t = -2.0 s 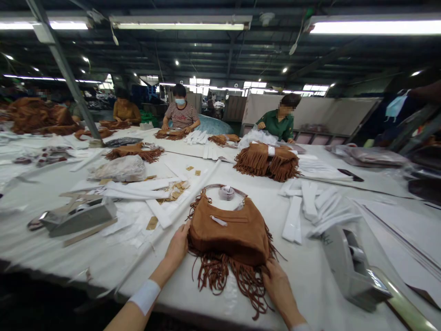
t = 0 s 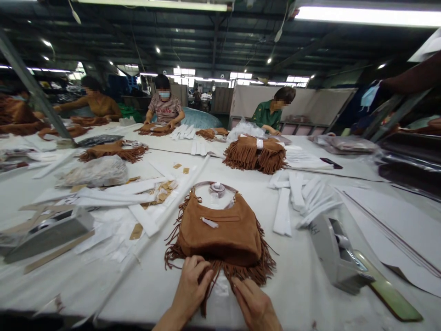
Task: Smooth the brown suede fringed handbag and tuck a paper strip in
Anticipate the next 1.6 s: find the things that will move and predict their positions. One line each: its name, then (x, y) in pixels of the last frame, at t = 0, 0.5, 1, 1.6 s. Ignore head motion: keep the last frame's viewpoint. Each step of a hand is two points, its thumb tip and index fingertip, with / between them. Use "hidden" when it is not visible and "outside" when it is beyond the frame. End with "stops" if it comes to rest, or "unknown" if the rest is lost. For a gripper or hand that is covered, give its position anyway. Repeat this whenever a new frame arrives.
right hand: (239, 291)/(229, 279) (227, 275)/(221, 271) (225, 268)/(228, 274) (242, 274)/(231, 269)

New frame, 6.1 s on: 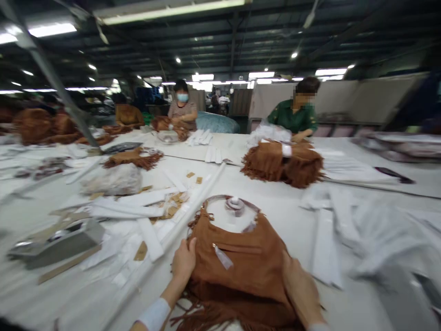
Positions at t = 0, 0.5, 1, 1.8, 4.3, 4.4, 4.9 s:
brown suede fringed handbag: (236, 267) (236, 264) (237, 261) (239, 269) (244, 271) (242, 283) (241, 281)

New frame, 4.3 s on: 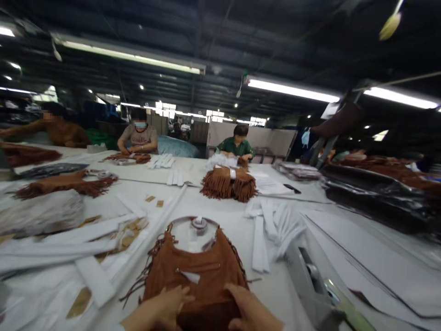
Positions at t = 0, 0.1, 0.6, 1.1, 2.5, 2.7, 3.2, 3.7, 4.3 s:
brown suede fringed handbag: (196, 280) (195, 292) (194, 290) (193, 289) (194, 289) (194, 289) (194, 287) (192, 285) (192, 291)
left hand: outside/(195, 300) outside/(193, 300) outside/(194, 299) outside/(196, 301) (157, 321)/(156, 322) outside/(175, 316) outside/(187, 329) (204, 309)/(187, 309) (185, 302)/(168, 307)
right hand: outside/(221, 292) outside/(228, 291) outside/(217, 288) outside/(202, 305) (217, 320)/(213, 319) (221, 321)/(212, 321) outside (196, 310)/(199, 315) (203, 294)/(212, 304)

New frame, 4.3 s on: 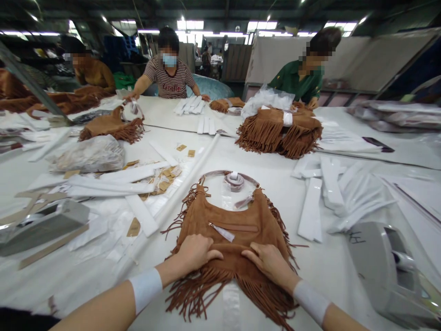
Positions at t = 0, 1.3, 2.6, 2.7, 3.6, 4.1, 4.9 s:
brown suede fringed handbag: (231, 244) (233, 244) (236, 239) (233, 233) (235, 235) (235, 241) (231, 239)
folded white paper strip: (311, 210) (311, 210) (311, 210) (311, 210) (314, 208) (278, 200) (218, 239)
left hand: (224, 253)/(207, 249) (213, 252)/(226, 241) (240, 275)/(249, 261) (240, 272)/(246, 259) (239, 265)/(249, 260) (237, 265)/(247, 248) (238, 264)/(237, 258)
right hand: (242, 250)/(251, 258) (262, 240)/(255, 229) (255, 241)/(253, 233) (248, 243)/(244, 234) (314, 213)/(318, 216) (307, 229)/(301, 219) (254, 254)/(243, 253)

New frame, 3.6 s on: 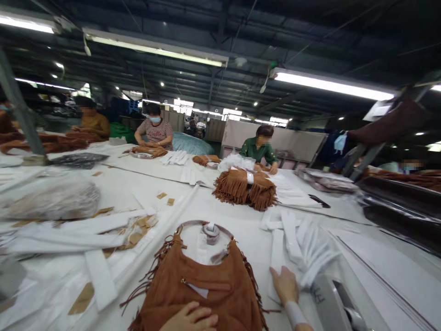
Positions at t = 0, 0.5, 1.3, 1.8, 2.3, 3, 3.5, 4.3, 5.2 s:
brown suede fringed handbag: (203, 296) (202, 304) (198, 301) (202, 305) (199, 302) (199, 299) (198, 303) (190, 289) (197, 302)
folded white paper strip: (276, 260) (245, 251) (186, 304) (204, 307) (158, 302) (156, 301) (159, 298) stops
thin white paper band: (206, 252) (206, 252) (206, 252) (206, 252) (206, 252) (206, 252) (206, 252) (208, 242) (201, 292)
left hand: outside outside/(214, 313) outside/(202, 328) outside/(196, 318) (201, 324)/(200, 319) (200, 305)/(200, 302) outside/(205, 319) (198, 326)/(207, 310) (192, 330)/(203, 322)
right hand: (274, 265)/(279, 268) (264, 279)/(262, 270) (220, 318)/(210, 319) (226, 292)/(227, 312) outside/(225, 323) (209, 305)/(210, 306) (211, 303)/(210, 314) (204, 244)/(206, 250) (215, 321)/(196, 308)

